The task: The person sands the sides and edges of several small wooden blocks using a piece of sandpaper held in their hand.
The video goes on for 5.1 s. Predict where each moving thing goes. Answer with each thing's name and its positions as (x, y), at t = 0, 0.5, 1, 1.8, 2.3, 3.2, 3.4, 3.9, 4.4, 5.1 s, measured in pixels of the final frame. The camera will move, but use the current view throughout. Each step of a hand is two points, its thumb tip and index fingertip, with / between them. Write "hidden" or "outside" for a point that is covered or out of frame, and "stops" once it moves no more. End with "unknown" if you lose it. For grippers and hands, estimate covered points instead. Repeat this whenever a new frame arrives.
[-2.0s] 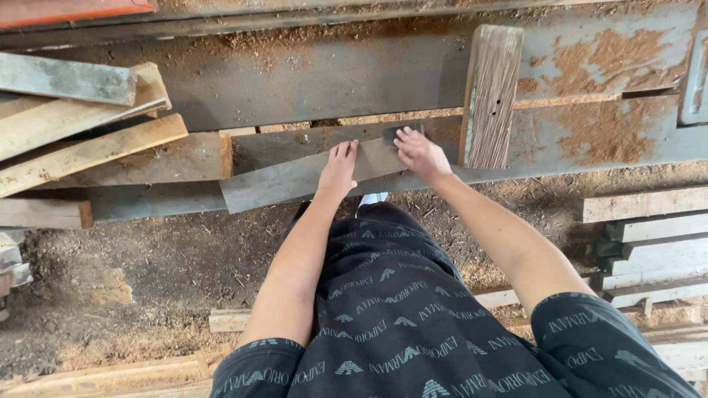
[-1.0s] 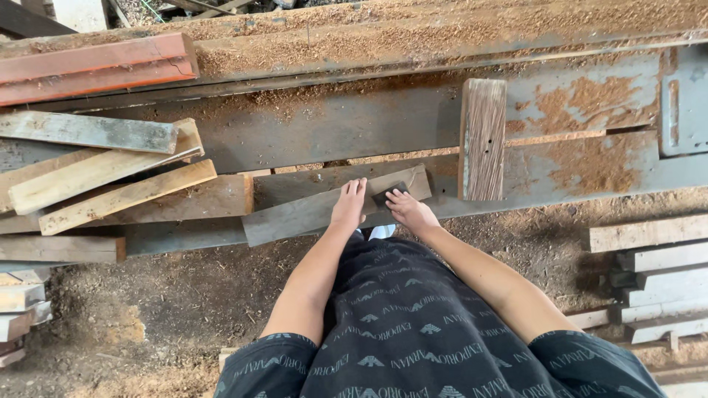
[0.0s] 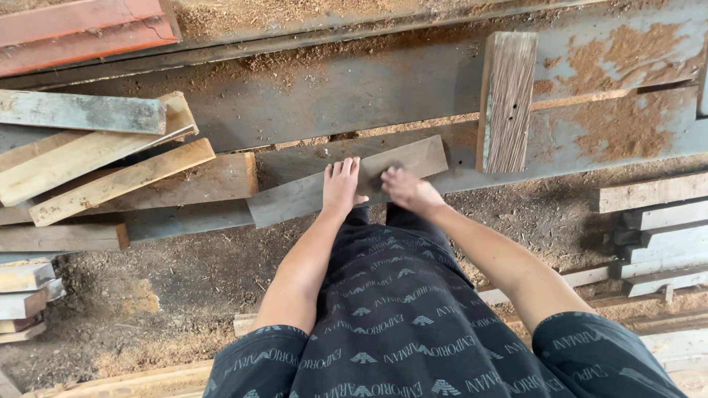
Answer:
flat grey-brown wooden block: (347, 181) (347, 181) (356, 152) (352, 160) stops
dark piece of sandpaper: (386, 178) (388, 178) (409, 126) (428, 131) (433, 135) (430, 146) (407, 158) (406, 158) (412, 170) (434, 150)
left hand: (363, 200)/(355, 158) (363, 200)/(356, 157) (371, 171)/(360, 129) (367, 180)/(363, 135) (364, 183)/(364, 140) stops
right hand: (394, 195)/(387, 183) (396, 197)/(388, 184) (410, 144)/(404, 132) (427, 146)/(422, 135) (429, 150)/(424, 139) (429, 156)/(423, 147) (406, 169)/(401, 160) (417, 170)/(403, 162) (430, 171)/(419, 165) (436, 171)/(430, 162)

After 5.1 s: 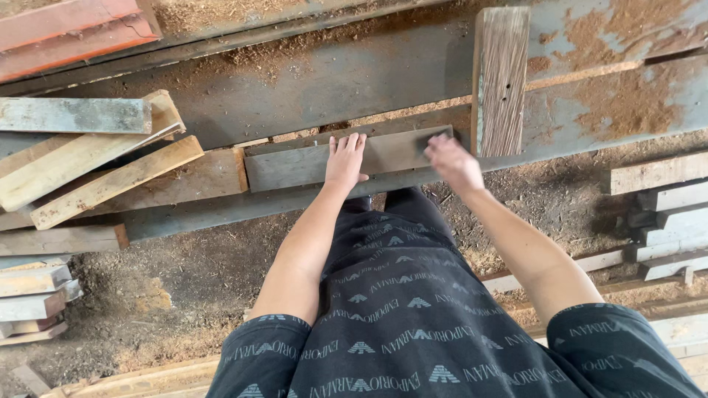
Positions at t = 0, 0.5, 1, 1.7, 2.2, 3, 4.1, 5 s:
dark piece of sandpaper: (434, 140) (443, 147) (420, 134) (384, 166) (411, 159) (374, 160) (399, 159) (384, 174)
left hand: (362, 179)/(362, 135) (364, 180)/(364, 136) (364, 180)/(363, 135) (364, 181)/(362, 134) (352, 183)/(349, 135) (349, 180)/(346, 140) stops
right hand: (437, 162)/(430, 153) (437, 164)/(434, 152) (426, 151)/(411, 141) (385, 182)/(383, 174) (408, 178)/(404, 169) (383, 173)/(376, 161) (407, 171)/(388, 167) (402, 186)/(380, 179)

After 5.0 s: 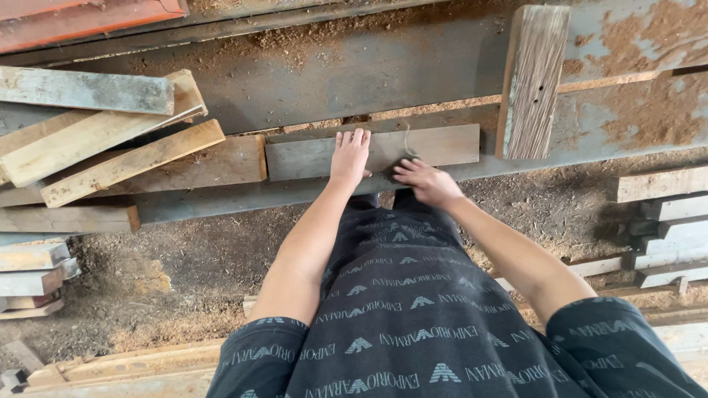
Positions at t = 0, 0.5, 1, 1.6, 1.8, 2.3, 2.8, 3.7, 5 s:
dark piece of sandpaper: (402, 169) (401, 168) (401, 172) (425, 155) (430, 128) (432, 130) (429, 133) (433, 129) (415, 160)
right hand: (419, 182)/(398, 174) (419, 182)/(398, 174) (415, 186)/(397, 178) (434, 173)/(414, 169) (432, 146)/(420, 133) (436, 151)/(422, 137) (434, 153)/(423, 140) (437, 148)/(423, 133) (429, 178)/(408, 169)

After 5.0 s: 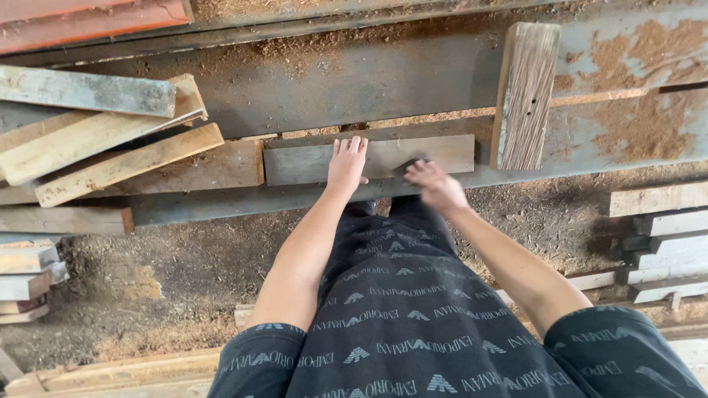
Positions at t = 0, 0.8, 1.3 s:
dark piece of sandpaper: (413, 167) (397, 147) (386, 152)
right hand: (425, 184)/(405, 175) (408, 161)/(392, 150) (406, 168)/(389, 159)

